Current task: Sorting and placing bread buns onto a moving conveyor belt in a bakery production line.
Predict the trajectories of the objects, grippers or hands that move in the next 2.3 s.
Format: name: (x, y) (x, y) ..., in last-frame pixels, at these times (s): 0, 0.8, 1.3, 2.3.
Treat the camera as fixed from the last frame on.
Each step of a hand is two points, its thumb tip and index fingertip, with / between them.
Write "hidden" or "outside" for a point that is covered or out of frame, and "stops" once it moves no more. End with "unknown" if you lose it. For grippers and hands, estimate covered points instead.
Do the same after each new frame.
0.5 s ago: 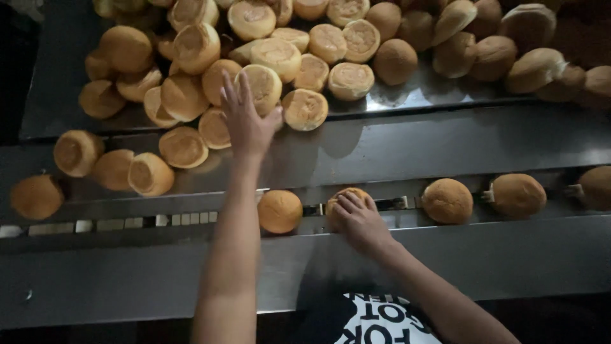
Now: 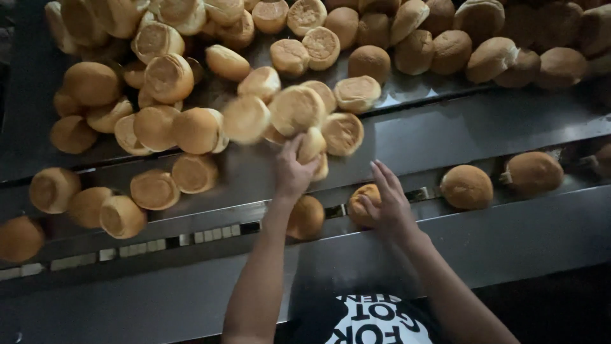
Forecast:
round golden bun with creased top: (366, 204) (468, 234) stops
round golden bun: (297, 110) (201, 237) (239, 270) (248, 320)
round golden bun: (246, 119) (163, 193) (240, 235) (254, 259)
round golden bun: hidden (354, 201) (372, 266) (433, 247)
round golden bun: (310, 148) (299, 210) stops
left hand: (320, 155)/(305, 133) (184, 247)/(189, 222) (215, 277)/(230, 255) (246, 307)/(248, 306)
right hand: (361, 201)/(370, 166) (356, 183)/(357, 184) (360, 264)/(356, 262) (422, 235)/(416, 219)

